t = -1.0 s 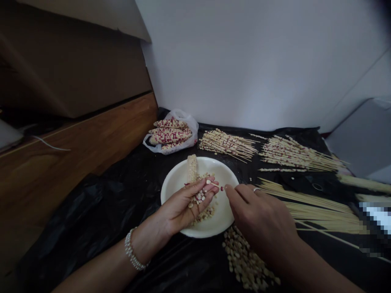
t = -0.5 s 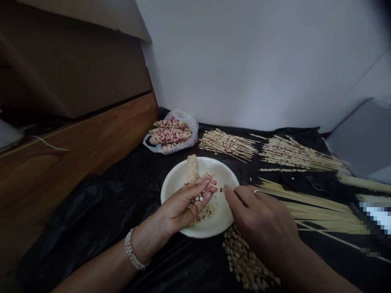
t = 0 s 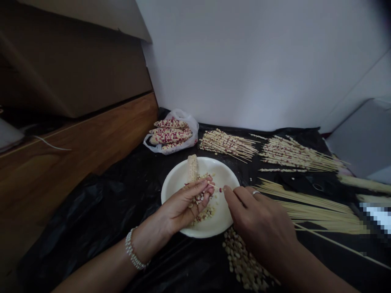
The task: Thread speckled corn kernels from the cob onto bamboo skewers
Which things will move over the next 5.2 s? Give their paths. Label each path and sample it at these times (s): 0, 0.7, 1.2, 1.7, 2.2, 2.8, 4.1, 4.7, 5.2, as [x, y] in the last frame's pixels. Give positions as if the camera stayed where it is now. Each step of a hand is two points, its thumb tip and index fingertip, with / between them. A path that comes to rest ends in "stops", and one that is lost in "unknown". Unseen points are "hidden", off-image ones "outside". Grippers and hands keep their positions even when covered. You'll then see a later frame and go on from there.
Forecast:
left hand: [207, 185]/[208, 180] [205, 187]/[205, 179] [208, 188]/[208, 181] [212, 191]/[211, 186] [211, 205]/[216, 183] [210, 193]/[214, 183] [206, 187]/[208, 179] stops
right hand: [236, 202]/[226, 190] [236, 201]/[227, 195] [236, 201]/[225, 190] [233, 204]/[223, 193] [239, 196]/[231, 193] [237, 199]/[228, 192] [238, 204]/[228, 198] [237, 204]/[227, 195] [237, 205]/[226, 192]

